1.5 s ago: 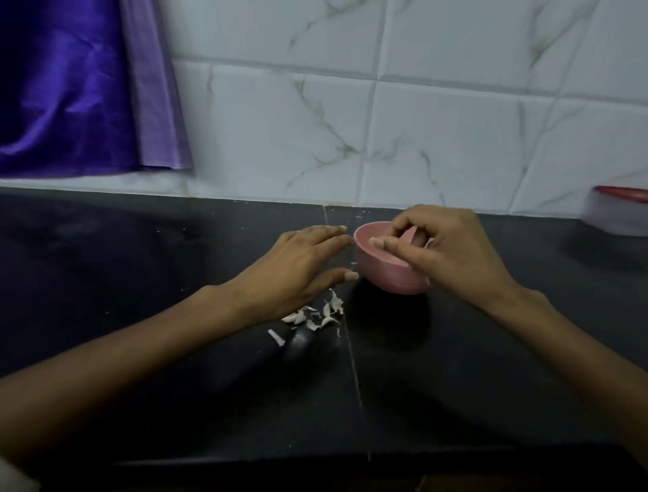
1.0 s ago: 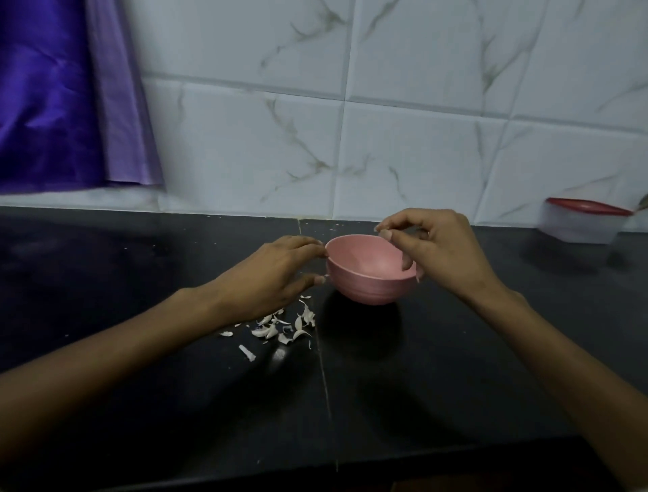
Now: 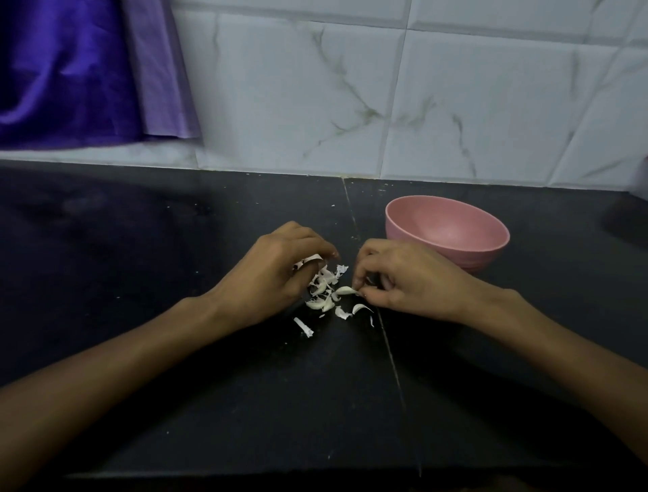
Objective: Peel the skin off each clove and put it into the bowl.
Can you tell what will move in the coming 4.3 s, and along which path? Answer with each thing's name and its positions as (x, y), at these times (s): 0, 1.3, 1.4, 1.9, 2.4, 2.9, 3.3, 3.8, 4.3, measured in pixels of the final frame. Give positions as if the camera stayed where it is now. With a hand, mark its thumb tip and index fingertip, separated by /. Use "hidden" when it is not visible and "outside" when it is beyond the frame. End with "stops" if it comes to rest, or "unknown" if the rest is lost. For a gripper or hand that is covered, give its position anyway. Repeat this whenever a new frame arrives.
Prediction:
garlic clove: (345, 291) (338, 268) (338, 269) (339, 267) (343, 272) (347, 258) (346, 259) (342, 267) (340, 271)
left hand: (321, 264)/(335, 256) (337, 257)/(326, 251) (336, 256)/(328, 252) (334, 260)/(331, 255) (330, 259)/(331, 261) (334, 258)/(322, 246) (336, 253)/(338, 253) (337, 263)/(331, 259) (343, 258)/(333, 264)
right hand: (358, 293)/(352, 292) (341, 283)/(331, 264) (344, 279)/(332, 263) (344, 277)/(328, 266) (349, 284)/(330, 275) (352, 270)/(334, 260) (348, 279)/(339, 263) (345, 284)/(338, 270) (345, 285)/(335, 277)

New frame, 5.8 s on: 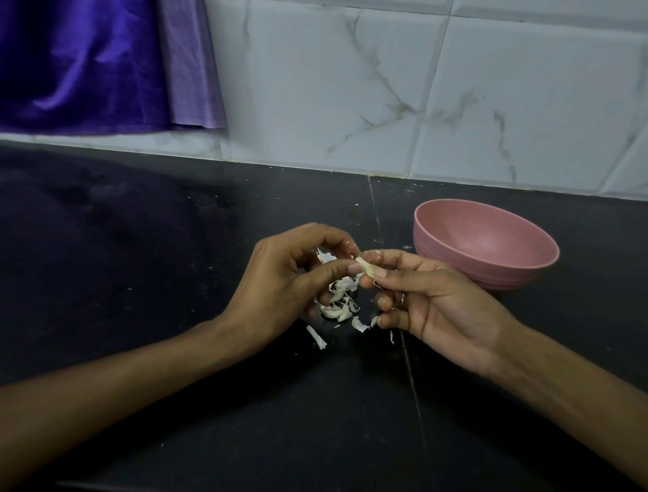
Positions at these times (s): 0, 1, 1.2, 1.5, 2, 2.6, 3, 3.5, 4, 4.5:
garlic clove: (367, 268) (365, 278) (365, 280) (364, 276) (364, 282) (373, 264) (373, 264) (372, 266) (374, 271) (373, 272)
left hand: (358, 269)/(355, 260) (353, 269)/(349, 265) (351, 271)/(348, 271) (349, 265)/(351, 267) (356, 273)/(350, 279) (349, 268)/(346, 248) (359, 266)/(362, 266) (358, 275)/(361, 270) (359, 278)/(367, 275) (362, 277)/(370, 281)
right hand: (373, 278)/(352, 264) (366, 295)/(357, 274) (369, 297)/(359, 280) (370, 291)/(355, 275) (359, 291)/(358, 280) (378, 270)/(366, 261) stops

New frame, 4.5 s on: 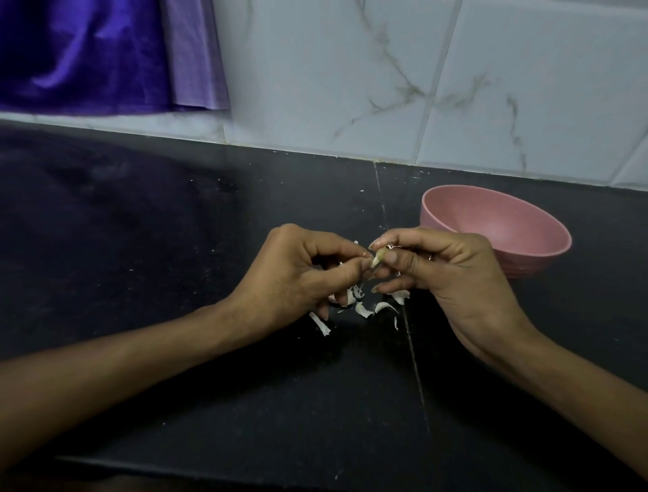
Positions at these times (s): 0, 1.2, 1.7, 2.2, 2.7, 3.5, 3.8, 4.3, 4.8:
garlic clove: (379, 257) (374, 257) (366, 262) (367, 265) (367, 264) (375, 288) (369, 260) (373, 253) (372, 254)
left hand: (367, 262)/(376, 265) (361, 252)/(366, 246) (372, 267)/(363, 262) (376, 263)/(360, 263) (372, 265)/(359, 257) (361, 270)/(368, 272) (363, 259)/(356, 254) (365, 260)/(364, 246) (366, 266)/(376, 244)
right hand: (385, 256)/(374, 244) (381, 267)/(371, 233) (374, 281)/(364, 240) (367, 282)/(360, 269) (368, 274)/(356, 261) (377, 299)/(360, 296) (382, 273)/(363, 263) (382, 266)/(368, 248) (384, 259)/(367, 256)

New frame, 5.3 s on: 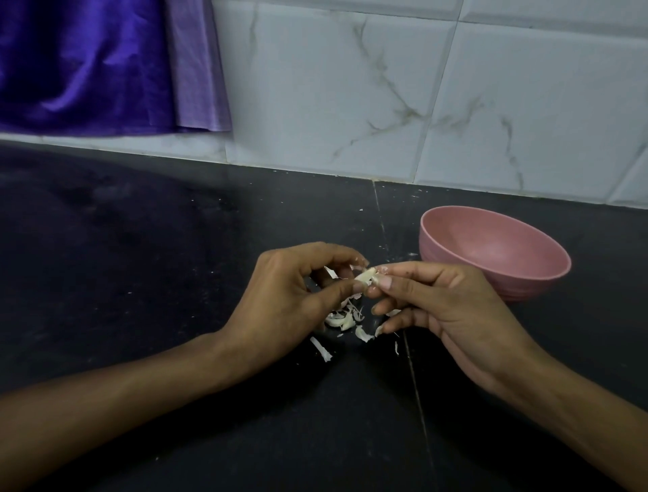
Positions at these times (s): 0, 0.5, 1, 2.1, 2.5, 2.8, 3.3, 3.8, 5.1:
left hand: (361, 286)/(366, 264) (362, 287)/(368, 273) (364, 285)/(371, 278) (373, 288)/(363, 279) (368, 283)/(364, 282) (361, 276)/(366, 286) (361, 276)/(364, 285) (364, 278)/(363, 285) (365, 288)/(369, 294)
right hand: (384, 284)/(365, 278) (380, 287)/(364, 286) (375, 290)/(364, 292) (374, 277)/(366, 275) (375, 277)/(370, 276) (377, 276)/(370, 275) (382, 280)/(375, 277) (394, 271)/(387, 258) (387, 286)/(374, 285)

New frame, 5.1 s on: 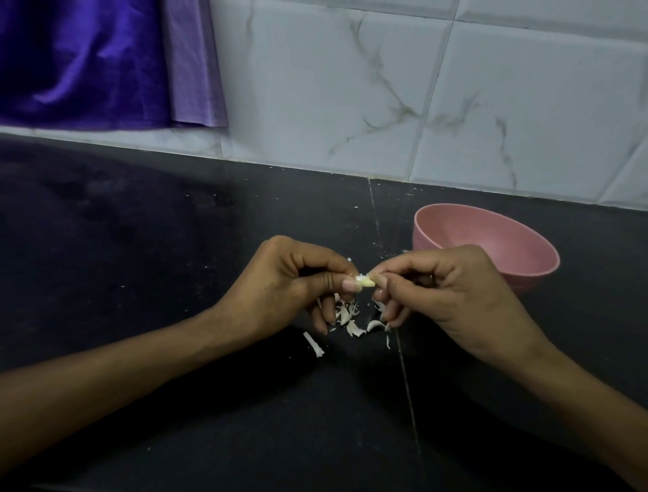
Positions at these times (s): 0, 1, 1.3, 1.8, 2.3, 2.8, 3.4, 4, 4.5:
garlic clove: (366, 281) (368, 276) (366, 272) (364, 271) (362, 277) (362, 292) (363, 271) (361, 269) (344, 247)
left hand: (357, 283)/(361, 289) (364, 291)/(362, 278) (363, 283)/(360, 278) (361, 278)/(359, 274) (359, 282)/(359, 283) (361, 292)/(358, 292) (354, 274)/(353, 267) (354, 269)/(367, 282) (337, 246)/(347, 262)
right hand: (379, 281)/(366, 279) (384, 267)/(373, 254) (384, 271)/(370, 256) (384, 273)/(364, 263) (376, 281)/(360, 277) (374, 294)/(361, 290) (381, 278)/(364, 272) (371, 277)/(360, 275) (410, 241)/(395, 238)

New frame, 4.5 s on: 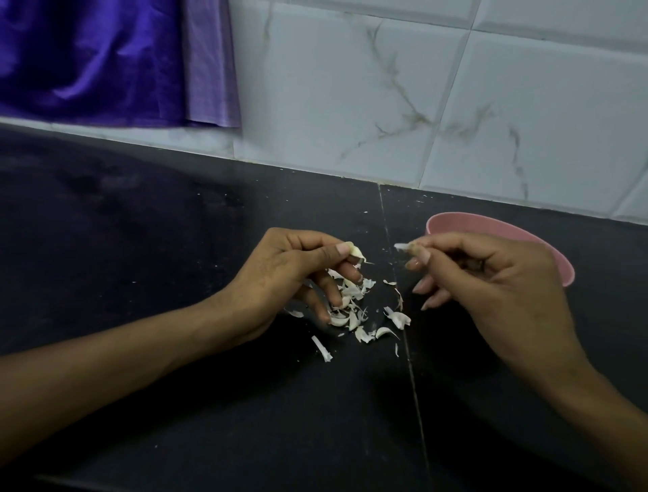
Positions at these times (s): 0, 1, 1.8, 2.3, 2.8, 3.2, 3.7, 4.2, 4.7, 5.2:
garlic clove: (355, 252) (369, 271) (378, 284) (379, 287) (378, 285) (379, 287) (377, 275) (380, 282) stops
left hand: (349, 251)/(358, 267) (359, 266)/(367, 287) (372, 284)/(374, 293) (369, 287)/(374, 292) (368, 282)/(368, 295) (372, 286)/(374, 294) (366, 267)/(372, 277) (372, 289)/(368, 293) (373, 286)/(374, 294) (370, 287)/(370, 289)
right hand: (424, 249)/(409, 245) (413, 274)/(382, 280) (380, 296)/(371, 269) (377, 300)/(374, 275) (382, 297)/(373, 274) (379, 292)/(376, 278) (385, 284)/(382, 273) (388, 292)/(382, 280) (393, 290)/(381, 279) (389, 296)/(389, 260)

